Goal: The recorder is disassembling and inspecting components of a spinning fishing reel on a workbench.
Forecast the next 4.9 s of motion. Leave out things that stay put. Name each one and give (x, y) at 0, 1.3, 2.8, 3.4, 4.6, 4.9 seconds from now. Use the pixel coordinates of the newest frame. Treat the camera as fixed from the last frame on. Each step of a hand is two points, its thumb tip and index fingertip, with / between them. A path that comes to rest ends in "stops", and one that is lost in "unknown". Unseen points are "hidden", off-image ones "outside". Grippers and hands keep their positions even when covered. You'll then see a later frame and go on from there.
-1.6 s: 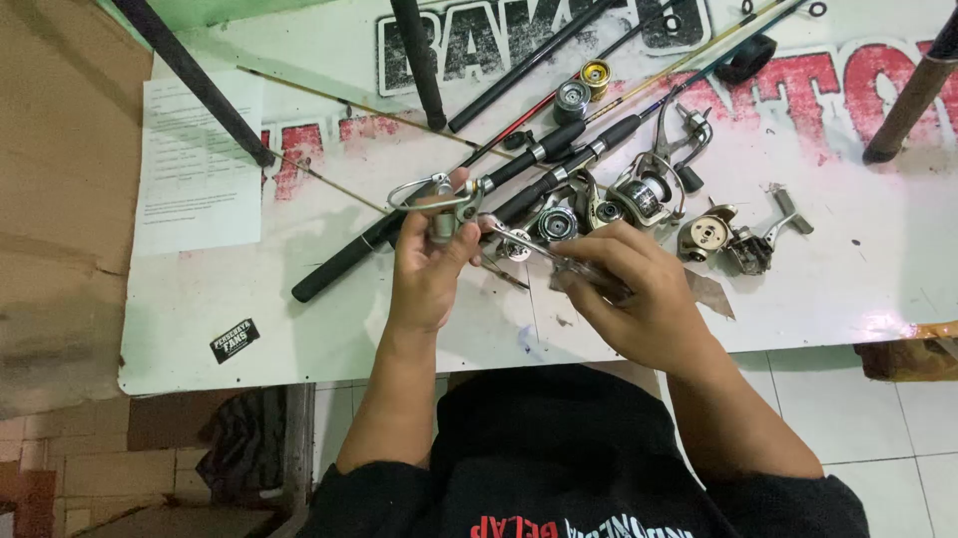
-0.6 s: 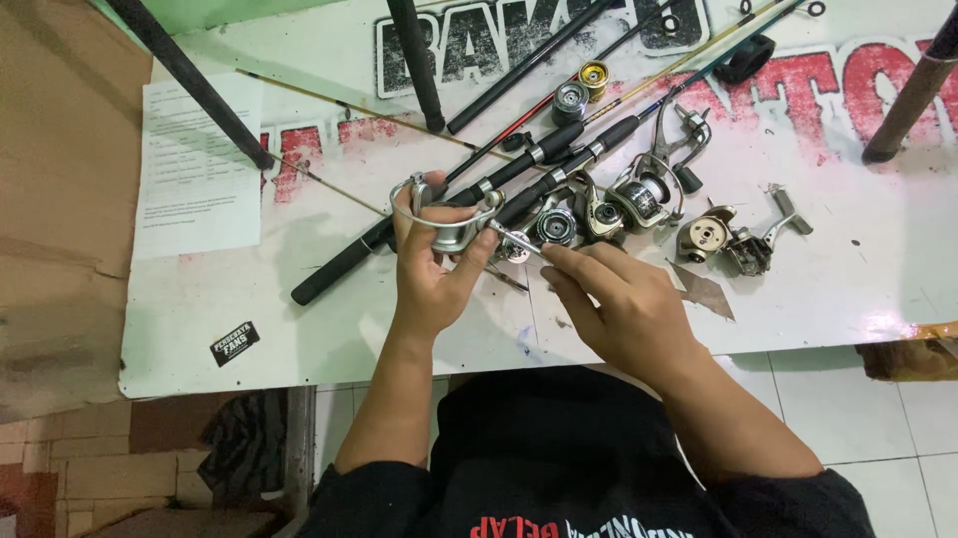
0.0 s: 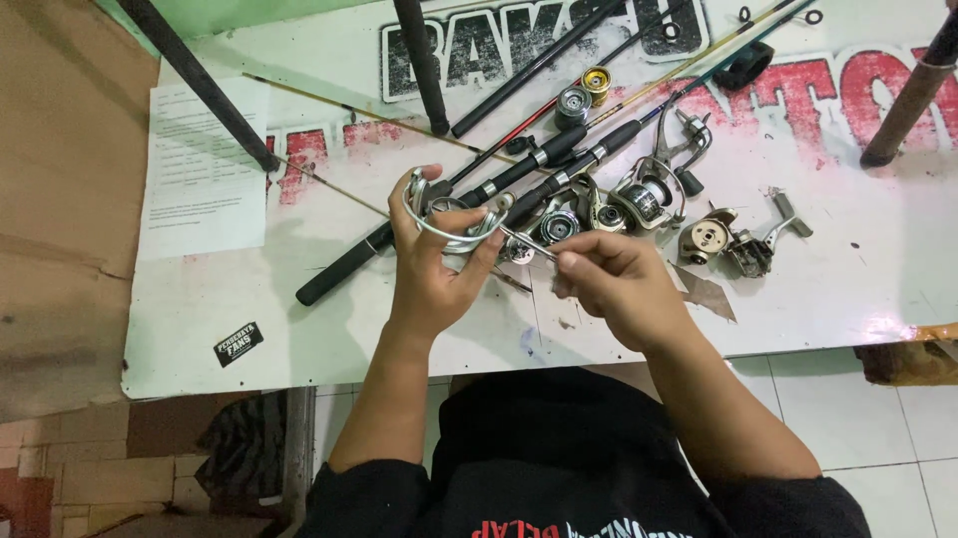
silver reel rotor with bail wire: (454, 221) (438, 250) (460, 225) (444, 212) (492, 201) (490, 206)
screwdriver: (554, 257) (537, 279) (550, 262) (538, 244) (581, 248) (581, 244)
left hand: (504, 235)/(483, 220) (480, 259)/(460, 236) (499, 237)/(484, 221) (478, 228)/(465, 207) (533, 217)/(519, 198) (532, 226)/(516, 197)
right hand: (567, 259)/(556, 249) (538, 288)/(533, 272) (560, 266)/(544, 264) (545, 264)/(538, 246) (595, 249)/(583, 244) (588, 248)/(582, 234)

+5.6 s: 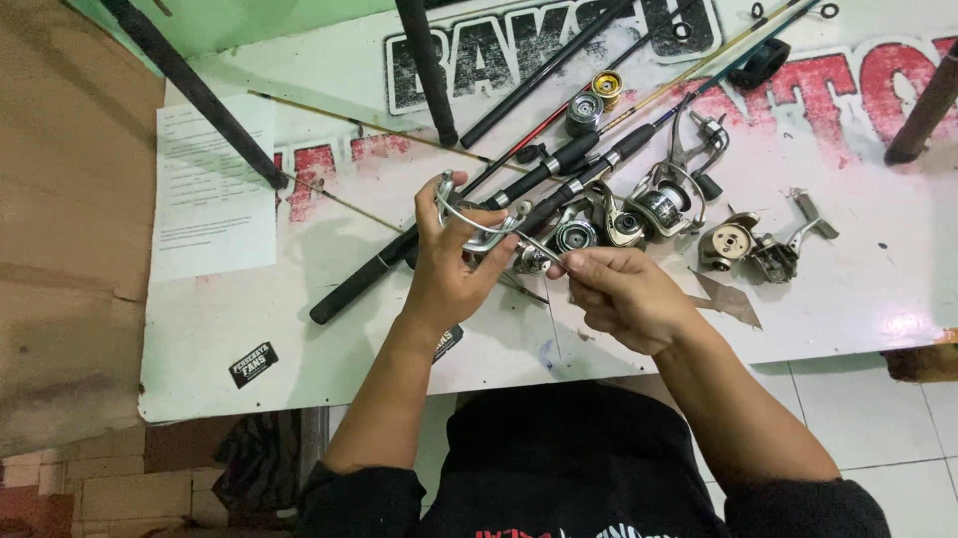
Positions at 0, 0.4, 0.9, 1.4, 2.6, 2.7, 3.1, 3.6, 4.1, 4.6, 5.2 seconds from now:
silver reel rotor with bail wire: (476, 224) (476, 221) (478, 225) (474, 218) (525, 225) (524, 223) (522, 234) (512, 235) (509, 241) (505, 238) (492, 229)
screwdriver: (566, 265) (567, 255) (566, 264) (598, 254) (602, 238) (603, 240) (623, 237) (646, 222) (624, 221) (592, 263) (637, 202)
left hand: (515, 241)/(505, 219) (522, 235)/(505, 211) (522, 242)/(509, 220) (492, 239)/(477, 205) (525, 254)/(493, 185) (522, 254)/(501, 192) (525, 262)/(497, 199) (516, 261)/(490, 206) (508, 266)/(499, 213) (520, 264)/(490, 220) (491, 246)/(480, 212)
right hand: (576, 260)/(555, 272) (569, 263)/(560, 240) (581, 266)/(554, 274) (595, 252)/(578, 231) (571, 244)/(568, 230) (571, 244)/(568, 233) (583, 232)/(587, 232) (603, 218)/(601, 211) (584, 221)/(585, 208) (541, 257)/(550, 246) (592, 198)/(591, 193)

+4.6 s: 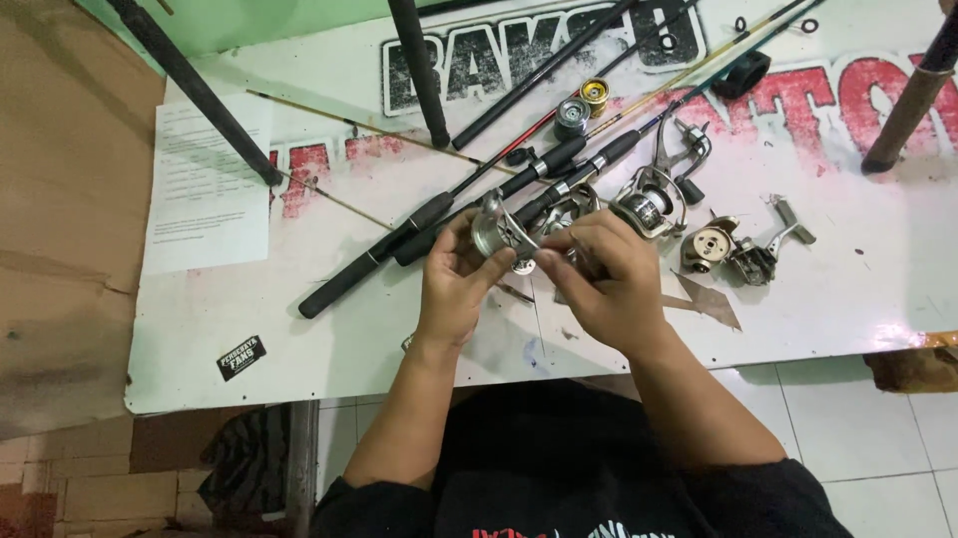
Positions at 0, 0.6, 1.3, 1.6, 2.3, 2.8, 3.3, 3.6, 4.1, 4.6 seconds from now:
silver reel rotor with bail wire: (500, 233) (488, 225) (505, 229) (496, 221) (525, 236) (508, 228) (486, 237) (536, 248) (565, 227) (617, 216)
screwdriver: (585, 259) (631, 200) (625, 194) (620, 213) (653, 205) (618, 226) (606, 242) (585, 272) (606, 257) (658, 238)
left hand: (515, 260)/(486, 216) (486, 241)/(477, 208) (509, 254)/(494, 211) (494, 238)/(481, 210) (525, 258)/(514, 217) (504, 239)/(498, 214) (468, 241)/(471, 228) (525, 257)/(509, 218) (512, 252)/(512, 215) (541, 274)/(553, 244)
right hand: (535, 252)/(544, 241) (587, 196)/(586, 191) (570, 191)/(582, 177) (575, 210)/(577, 196) (612, 188)/(610, 176) (613, 254)/(603, 208) (604, 262)/(596, 222) (520, 282)/(546, 218) (540, 251)/(563, 212) (604, 232)/(609, 212)

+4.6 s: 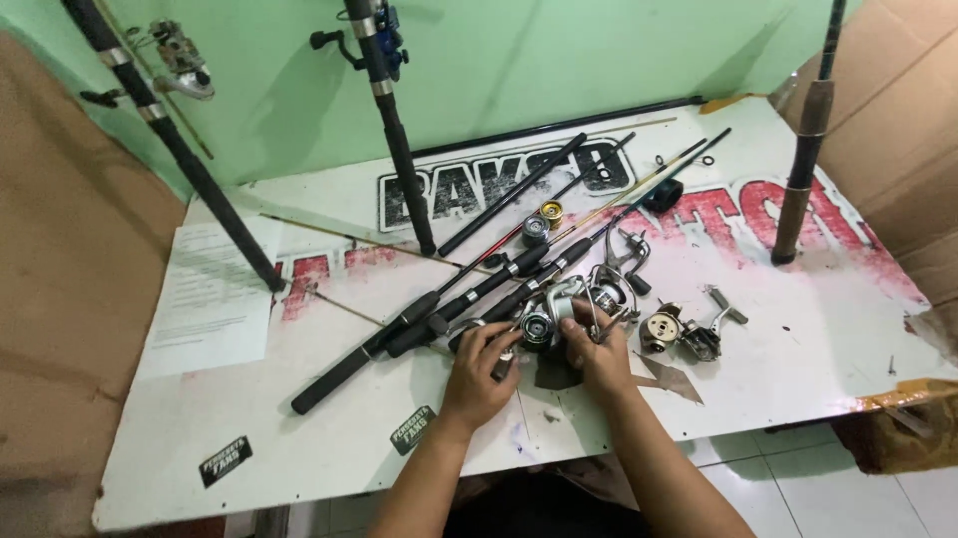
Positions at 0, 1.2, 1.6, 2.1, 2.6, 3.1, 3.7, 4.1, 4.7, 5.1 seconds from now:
silver reel rotor with bail wire: (575, 308) (558, 314) (560, 312) (536, 283) (473, 285) (467, 285) (485, 290) (513, 294) (563, 286) (550, 291)
screwdriver: (611, 324) (596, 336) (598, 341) (570, 320) (578, 308) (553, 321) (562, 333) (551, 332) (564, 344) (570, 335)
silver reel body with crank handle: (503, 348) (500, 354) (497, 342) (498, 341) (500, 339) (500, 339) (500, 339) (499, 339) (498, 340) (497, 317)
left hand: (515, 361)/(523, 332) (512, 361)/(513, 331) (501, 346)/(498, 330) (534, 308)/(523, 271) (463, 301)/(450, 280) (441, 303)/(455, 280) (469, 307)/(466, 278) (516, 329)/(497, 282) (510, 363)/(508, 324) (513, 339)/(500, 308)
right hand: (566, 321)/(568, 305) (554, 326)/(560, 304) (552, 331)/(561, 305) (530, 309)/(541, 273) (572, 314)/(572, 270) (554, 324)/(543, 294) (552, 332)/(535, 289) (510, 320)/(517, 278) (553, 304)/(567, 270) (553, 314)/(559, 285)

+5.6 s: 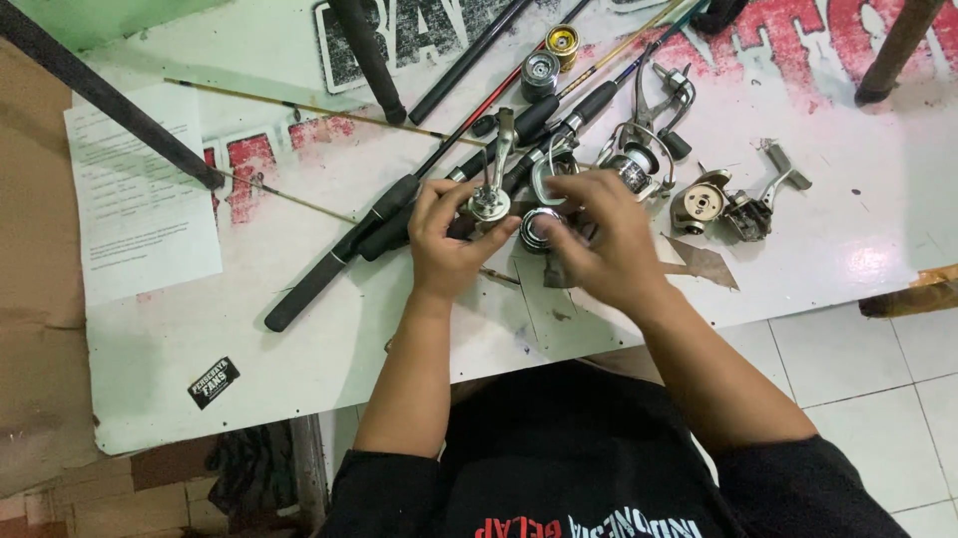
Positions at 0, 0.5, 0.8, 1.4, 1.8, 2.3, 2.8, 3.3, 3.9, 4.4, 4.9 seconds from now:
screwdriver: (581, 227) (553, 219) (590, 149) (587, 247) (587, 247) (587, 247) (587, 247) (587, 247) hidden hidden hidden
silver reel body with crank handle: (489, 203) (539, 194) (576, 161) (466, 187) (470, 192) (466, 177) (476, 163) (465, 163) (465, 166) (475, 179) (489, 179)
metal pliers: (645, 109) (645, 109) (645, 109) (649, 99) (667, 83) (692, 60) (644, 125) (558, 181) (529, 201) (530, 214) (540, 203)
left hand: (521, 217)/(485, 187) (541, 224)/(509, 191) (410, 201)/(397, 161) (428, 176)/(481, 176) (429, 172)/(498, 200) (430, 173)/(480, 165) (440, 153)/(491, 177) (429, 157)/(483, 162) (431, 161)/(466, 129) (433, 166)/(477, 145) (448, 182)/(478, 146)
right hand: (534, 221)/(541, 182) (529, 216)/(533, 168) (556, 191)/(565, 137) (669, 101)/(643, 83) (668, 114)/(641, 111) (678, 75)/(686, 53) (677, 77)/(661, 53) (544, 225)/(550, 194) (540, 206)/(531, 211) (535, 218)/(534, 232) (549, 202)/(542, 212)

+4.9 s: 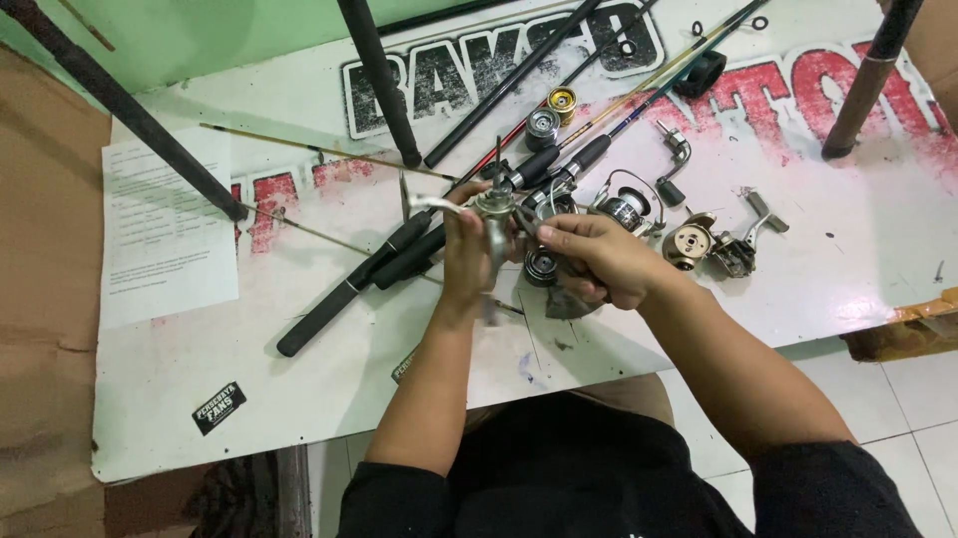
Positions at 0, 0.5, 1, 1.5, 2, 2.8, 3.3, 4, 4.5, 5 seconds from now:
silver reel body with crank handle: (495, 208) (505, 191) (508, 198) (492, 207) (506, 223) (498, 228) (490, 215) (484, 212) (496, 222) (490, 219)
metal pliers: (539, 233) (554, 224) (556, 222) (538, 247) (552, 239) (546, 243) (536, 242) stops
left hand: (459, 209)/(484, 181) (522, 230)/(484, 167) (491, 208)/(480, 166) (461, 199)/(477, 187) (475, 196)/(499, 192) (468, 199)/(495, 188) (452, 199)/(478, 183) (449, 198)/(473, 184) (464, 195)/(488, 180) (456, 197)/(483, 184)
right hand: (548, 229)/(542, 240) (545, 245)/(545, 229) (557, 244)/(547, 222) (548, 267)/(534, 246) (567, 254)/(549, 238) (560, 261)/(548, 249) (541, 257)/(534, 244) (527, 255)/(518, 240) (559, 259)/(539, 244) (534, 263)/(521, 250)

